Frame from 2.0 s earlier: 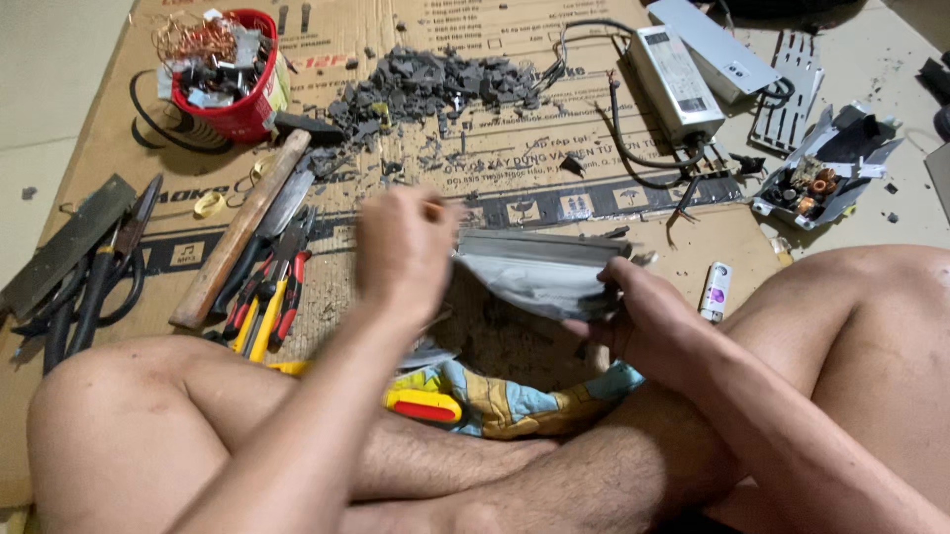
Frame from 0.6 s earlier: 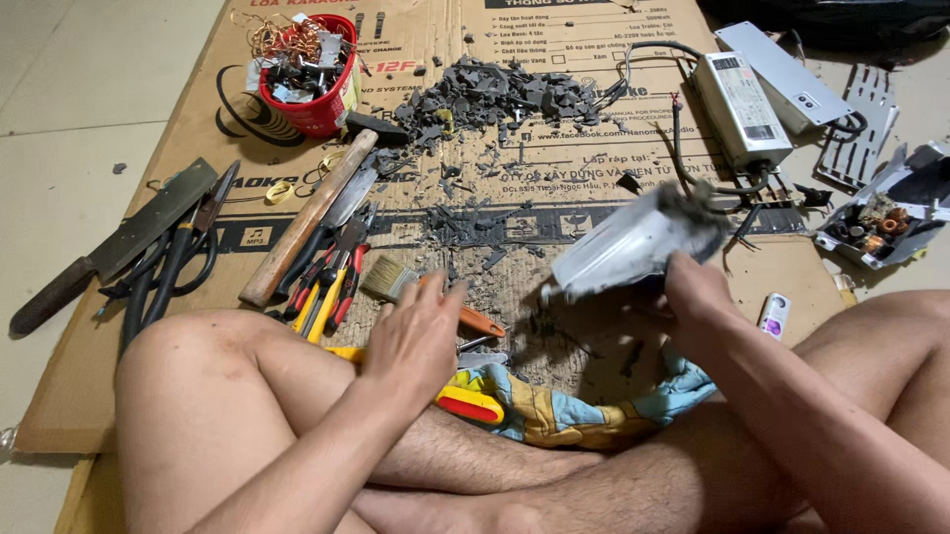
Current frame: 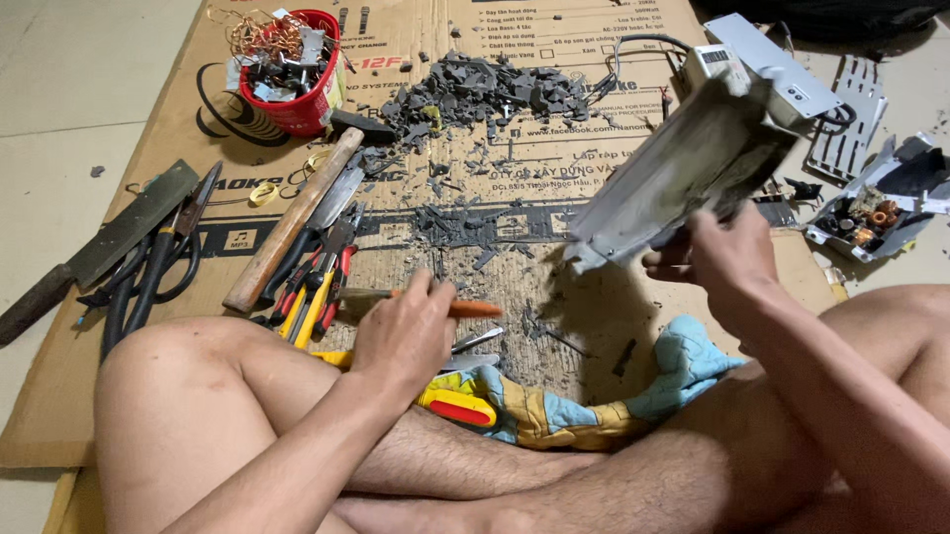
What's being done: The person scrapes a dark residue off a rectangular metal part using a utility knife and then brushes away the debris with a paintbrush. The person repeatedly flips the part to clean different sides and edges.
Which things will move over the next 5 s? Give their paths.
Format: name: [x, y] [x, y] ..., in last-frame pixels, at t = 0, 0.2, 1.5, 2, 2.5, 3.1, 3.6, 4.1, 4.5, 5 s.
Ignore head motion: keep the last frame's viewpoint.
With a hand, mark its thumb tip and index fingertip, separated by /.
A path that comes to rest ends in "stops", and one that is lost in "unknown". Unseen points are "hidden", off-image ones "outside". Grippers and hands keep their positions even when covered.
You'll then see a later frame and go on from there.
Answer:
rectangular metal casing: [683, 171] [616, 247] [565, 319] [562, 292] [541, 310] [531, 298] [525, 291] stops
orange-handled paintbrush: [416, 306] [459, 237] [559, 221] [344, 267] stops
amber-handled screwdriver: [472, 340] [472, 340] [472, 340] [472, 340] [435, 303] [563, 295] [563, 292] [536, 296] stops
left hand: [446, 321]/[447, 309] [460, 256]/[447, 262] [588, 229]/[579, 236] [431, 321]/[409, 317] [430, 306]/[423, 301] [547, 313]/[535, 313] [534, 300]/[531, 317] [540, 300]/[520, 328] [543, 316]/[526, 344] [543, 316]/[525, 343]
right hand: [681, 229]/[682, 223] [665, 253]/[653, 266] [601, 304]/[614, 298] [585, 286]/[611, 284] [562, 314]/[563, 331] [569, 260]/[565, 247] [573, 269]/[558, 245] [568, 256]/[561, 256] [568, 254]/[560, 257] [569, 245]/[562, 248]

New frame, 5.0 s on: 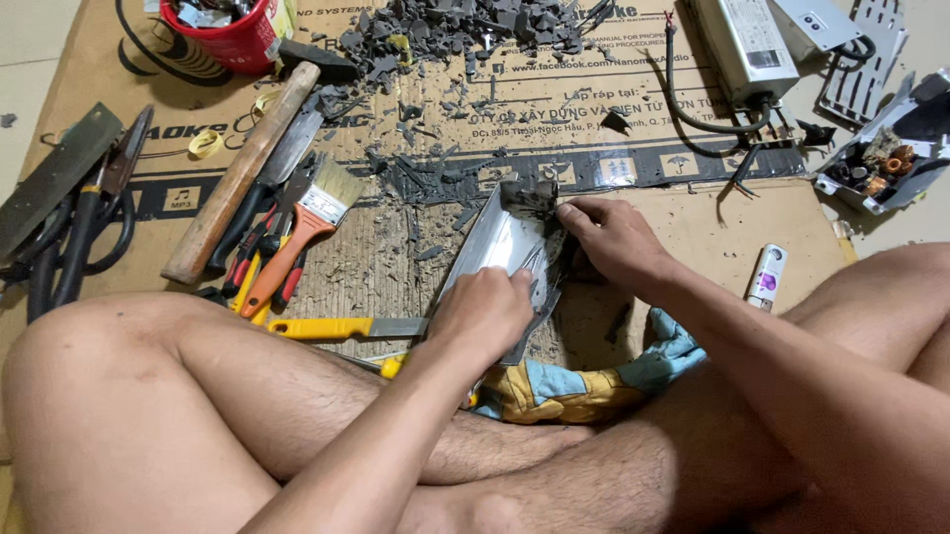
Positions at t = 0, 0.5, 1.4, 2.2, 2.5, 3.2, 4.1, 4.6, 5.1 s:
rectangular metal casing: [509, 252] [513, 281] [580, 272] [571, 303] stops
amber-handled screwdriver: [525, 263] [489, 274] [454, 262] hidden hidden hidden hidden hidden hidden
left hand: [534, 283]/[513, 312] [488, 292]/[478, 298] [424, 300]/[437, 288] [431, 309]/[443, 311] [430, 327]/[434, 323] [434, 329]/[442, 305] [436, 308]/[441, 277] [432, 312]/[442, 287] [434, 319]/[439, 284]
right hand: [562, 202]/[554, 205] [510, 312]/[552, 296] [515, 315]/[496, 275] [500, 323]/[486, 287] [496, 320]/[485, 282] [494, 322]/[483, 284] [494, 314]/[485, 277] [501, 316]/[486, 282] [490, 311]/[484, 279]

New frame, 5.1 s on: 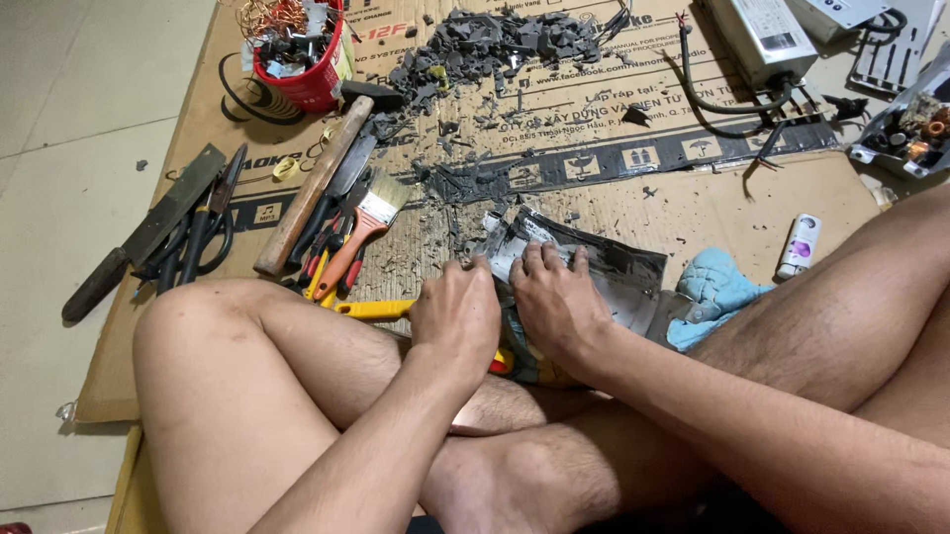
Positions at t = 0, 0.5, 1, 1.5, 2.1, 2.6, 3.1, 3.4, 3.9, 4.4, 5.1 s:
rectangular metal casing: [594, 276] [595, 279] [600, 280] [600, 279] [592, 283] [580, 278] [581, 277] [580, 273] [623, 229] [617, 229] [619, 219]
yellow-handled knife: [378, 309] [378, 309] [378, 309] [378, 309] [378, 309] [378, 309] [378, 309] [378, 309] [378, 309] [468, 246] [379, 280]
left hand: [471, 291]/[475, 263] [485, 290]/[486, 287] [491, 268]/[481, 264] [496, 278]/[482, 276] [486, 268]/[480, 271] [433, 298]/[435, 297] [471, 312]/[469, 298] [413, 290]/[442, 300] [419, 280]/[432, 265] [448, 260]/[462, 263] [479, 258]/[473, 268]
right hand: [524, 290]/[518, 262] [521, 293]/[515, 266] [533, 299]/[515, 265] [528, 295]/[518, 265] [523, 302]/[507, 270] [526, 304]/[507, 267] [525, 305]/[509, 267] [515, 297]/[504, 266] [551, 277]/[544, 243] [556, 240]/[524, 276] [551, 255]/[520, 267]

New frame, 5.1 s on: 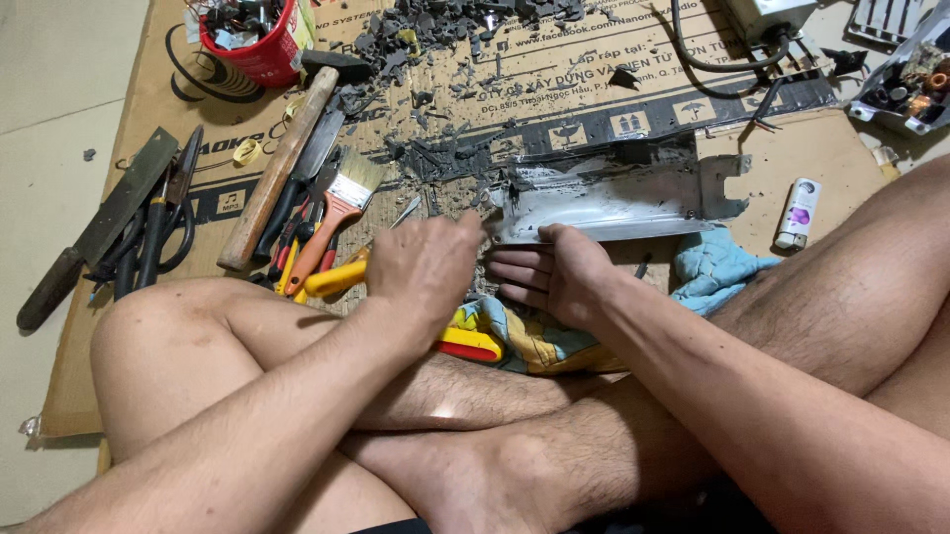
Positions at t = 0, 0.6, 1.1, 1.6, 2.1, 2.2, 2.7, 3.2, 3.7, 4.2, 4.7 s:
rectangular metal casing: [609, 193] [591, 160] [592, 157] [580, 155] [579, 151] [579, 151] [547, 188] [555, 162] [577, 151] [619, 121] [663, 91]
orange-handled paintbrush: [338, 209] [338, 209] [338, 209] [338, 209] [338, 209] [338, 209] [338, 209] [338, 209] [338, 209] [347, 195] [377, 78]
yellow-handled knife: [349, 274] hidden hidden hidden hidden hidden [465, 199] [416, 253] [382, 220] [358, 208] [323, 190]
left hand: [460, 242]/[454, 253] [460, 263]/[457, 270] [466, 262]/[465, 275] [495, 270]/[482, 280] [469, 264]/[466, 275] [468, 260]/[466, 270] [461, 224]/[460, 242] [421, 271]/[424, 273] [393, 260]/[401, 264] [388, 220]/[372, 238] [381, 139]/[376, 129]
right hand: [538, 235]/[505, 248] [529, 218]/[532, 238] [528, 213]/[529, 241] [520, 229]/[516, 268] [520, 229]/[519, 264] [520, 229]/[518, 261] [552, 231]/[557, 250] [604, 219]/[603, 192] [620, 183]/[629, 181] [686, 134]/[696, 152] [770, 62]/[681, 128]

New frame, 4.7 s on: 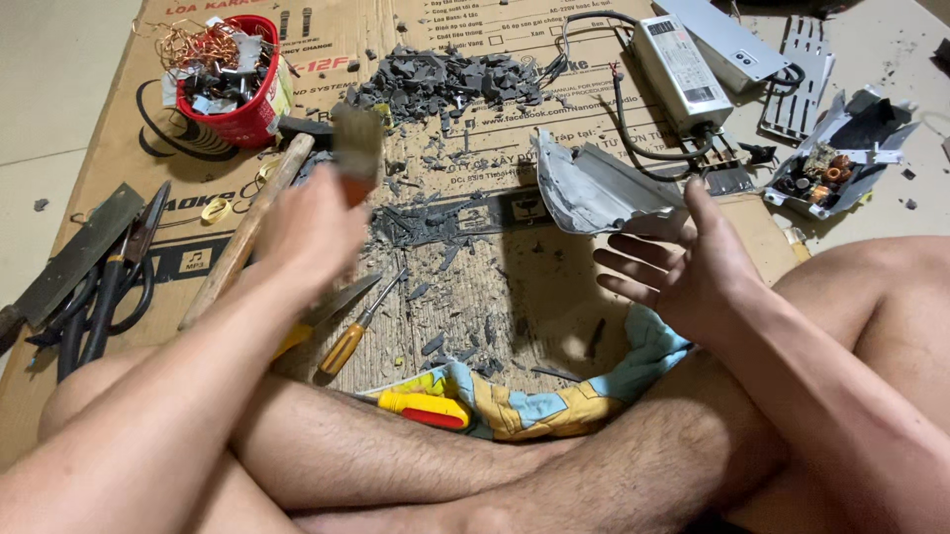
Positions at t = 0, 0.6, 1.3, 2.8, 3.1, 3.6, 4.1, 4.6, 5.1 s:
rectangular metal casing: [609, 190] [598, 225] [589, 206] [571, 255] [594, 263] [586, 263] [578, 263] [598, 260] [599, 258]
orange-handled paintbrush: [353, 160] [529, 190] [560, 186] [482, 177] [563, 200] [518, 211] [490, 216] [562, 230] [581, 251]
left hand: [355, 216]/[350, 206] [518, 201]/[496, 207] [546, 195]/[533, 200] [482, 142]/[475, 152] [563, 182]/[556, 184] [524, 193]/[515, 200] [493, 204]/[484, 208] [559, 227]/[550, 238] [604, 252]/[587, 261]
right hand: [693, 177]/[625, 220] [666, 201]/[640, 239] [625, 222]/[637, 231] [689, 201]/[688, 233] [680, 195]/[676, 243] [682, 192]/[671, 235] [678, 203]/[672, 246] [667, 196]/[677, 239] [670, 206]/[677, 246]

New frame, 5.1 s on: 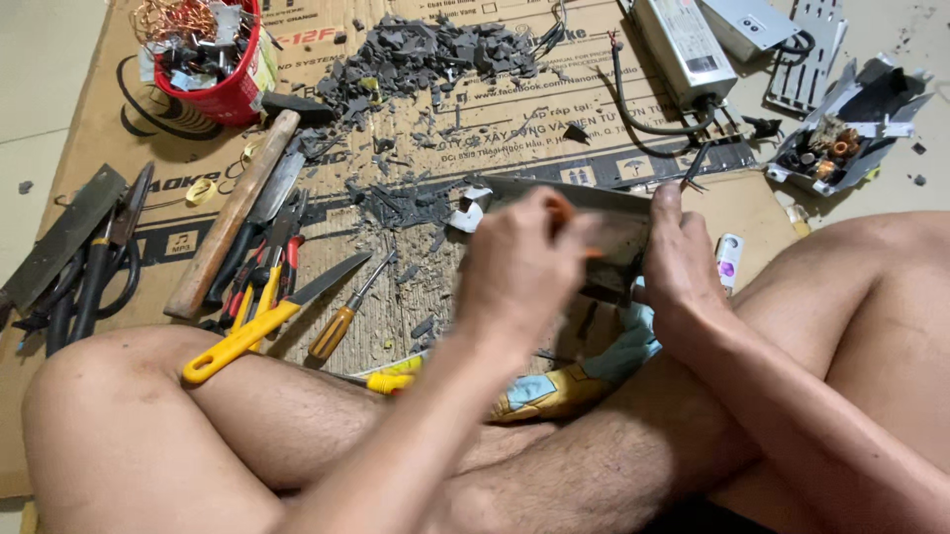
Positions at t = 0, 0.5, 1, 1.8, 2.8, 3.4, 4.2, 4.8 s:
rectangular metal casing: [594, 237] [569, 212] [527, 243] [522, 251] [525, 254] [528, 257] [523, 265] [517, 265]
orange-handled paintbrush: [572, 230] [338, 248] [369, 266] stops
amber-handled screwdriver: [350, 307] [350, 307] [350, 307] [350, 307] [350, 307] [341, 297] [328, 284] [335, 290]
yellow-handled knife: [278, 316] [278, 316] [182, 352] [246, 278] [316, 259] [325, 246] [319, 261] [319, 261]
left hand: [598, 231]/[580, 241] [409, 303]/[388, 292] [290, 326]/[298, 313] [316, 311]/[327, 287] [353, 311]/[348, 302] [370, 299]/[358, 274] [344, 307]/[345, 293] [361, 307]/[360, 300]
right hand: [668, 182]/[676, 224] [696, 168]/[681, 206] [576, 266]/[598, 255] [583, 272]/[591, 268] [589, 265]/[590, 277] [599, 267]/[591, 269] [581, 283]/[587, 282] [566, 289]/[563, 269]

